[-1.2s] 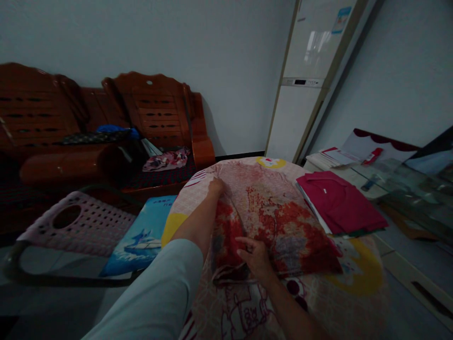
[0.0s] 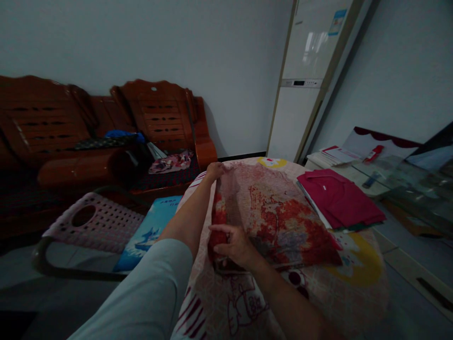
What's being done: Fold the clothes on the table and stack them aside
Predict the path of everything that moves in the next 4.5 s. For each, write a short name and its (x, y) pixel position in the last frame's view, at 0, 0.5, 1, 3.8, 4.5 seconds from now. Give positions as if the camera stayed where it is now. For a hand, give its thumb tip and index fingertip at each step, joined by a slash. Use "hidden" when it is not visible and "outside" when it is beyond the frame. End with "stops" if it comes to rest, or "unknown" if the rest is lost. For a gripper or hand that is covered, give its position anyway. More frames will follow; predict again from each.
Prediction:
pink and red floral shirt: (268, 213) (267, 212) (269, 213) (260, 209) (256, 209)
right hand: (211, 251)/(207, 229) (236, 261)/(230, 240) (242, 266)/(237, 247) (276, 187)/(275, 187) (269, 186)/(264, 183)

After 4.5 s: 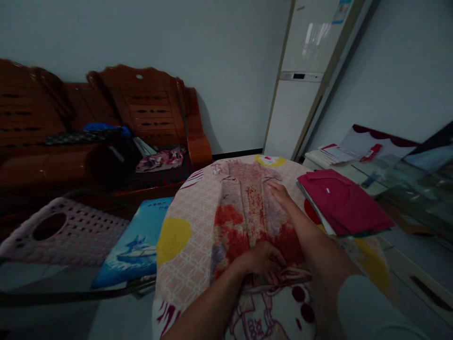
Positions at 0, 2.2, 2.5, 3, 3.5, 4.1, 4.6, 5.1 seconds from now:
right hand: (269, 188)/(263, 184) (260, 252)/(260, 257) (287, 233)/(282, 223) (290, 202)/(286, 205) (283, 190)/(280, 190) (276, 198)/(273, 194) (270, 200)/(268, 194) (290, 248)/(282, 239)

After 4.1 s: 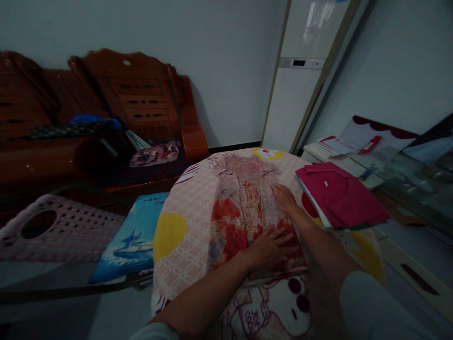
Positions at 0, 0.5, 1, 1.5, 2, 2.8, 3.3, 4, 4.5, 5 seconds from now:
pink and red floral shirt: (252, 206) (252, 205) (251, 207) (253, 211) (252, 210) (250, 191) (252, 211) (250, 229) (247, 229) (245, 229)
left hand: (289, 262)/(298, 251) (288, 261)/(298, 250) (280, 243)/(286, 240) (237, 280)/(240, 267) (225, 265)/(235, 263) (229, 222)/(238, 211) (218, 246)/(233, 249) (206, 191)/(205, 187) (215, 188)/(213, 194) (221, 182)/(220, 186)
right hand: (274, 192)/(270, 189) (268, 195)/(265, 188) (287, 243)/(279, 234) (293, 276)/(273, 258) (297, 259)/(284, 254) (279, 224)/(268, 214) (286, 242)/(286, 250) (253, 220)/(252, 228) (238, 208)/(237, 212) (233, 208)/(232, 197)

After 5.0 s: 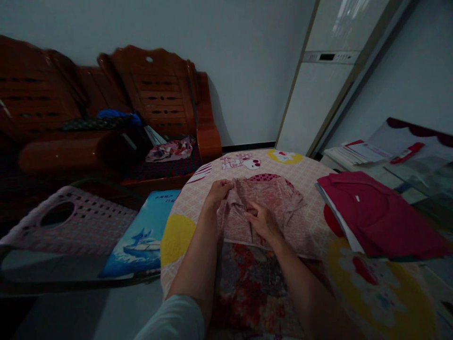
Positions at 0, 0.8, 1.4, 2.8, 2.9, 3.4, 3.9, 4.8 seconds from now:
pink and red floral shirt: (258, 240) (257, 241) (258, 242) (258, 241) (259, 242) (257, 243) (262, 246) (275, 248)
left hand: (234, 185)/(232, 189) (230, 184)/(232, 177) (231, 189)/(238, 187) (235, 183)/(239, 184) (235, 183)/(237, 183) (229, 179)/(230, 176) unknown
right hand: (245, 214)/(244, 201) (252, 215)/(251, 199) (246, 214)/(244, 200) (259, 205)/(258, 197) (259, 206)/(259, 197) (255, 208)/(258, 197) (268, 199)/(266, 188) (310, 198)/(310, 198)

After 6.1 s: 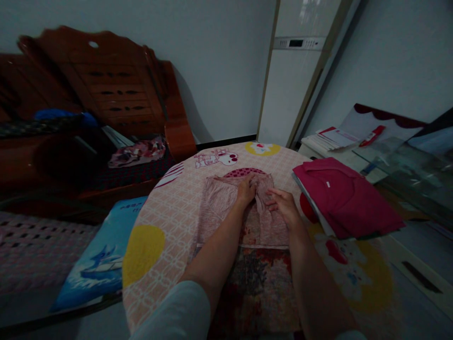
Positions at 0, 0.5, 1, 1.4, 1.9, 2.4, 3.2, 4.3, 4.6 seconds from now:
pink and red floral shirt: (253, 245) (252, 245) (251, 245) (250, 244) (247, 246) (247, 240) (246, 248) (242, 212) (240, 213)
left hand: (255, 185)/(257, 173) (255, 191)/(259, 180) (247, 187)/(248, 184) (245, 186)/(246, 182) (233, 195)/(237, 193) (221, 250)/(225, 241) (215, 251)/(219, 248) (216, 181)/(219, 175) (226, 199)/(227, 188)
right hand: (271, 193)/(268, 190) (263, 200)/(258, 196) (260, 203)/(259, 206) (258, 205)/(255, 207) (273, 224)/(264, 213) (283, 248)/(276, 238) (288, 253)/(287, 252) (263, 177)/(261, 173) (251, 197)/(250, 186)

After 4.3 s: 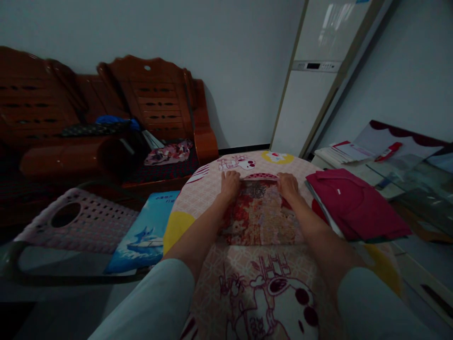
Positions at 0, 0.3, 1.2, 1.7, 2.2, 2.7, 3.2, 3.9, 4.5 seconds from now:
pink and red floral shirt: (258, 212) (256, 212) (257, 212) (257, 227) (258, 234) (256, 235) (257, 234) (260, 245) (263, 247)
left hand: (238, 182)/(240, 177) (245, 198)/(246, 189) (237, 239)/(247, 225) (219, 255)/(241, 244) (225, 204)/(226, 192) (230, 196)/(230, 192) (229, 195)/(233, 193) (217, 236)/(228, 230) (228, 249)/(231, 248)
right hand: (279, 182)/(276, 178) (266, 199)/(266, 190) (290, 242)/(277, 230) (299, 259)/(287, 256) (290, 219)/(286, 215) (281, 198)/(284, 195) (286, 198)/(285, 196) (304, 248)/(295, 244) (310, 255)/(302, 253)

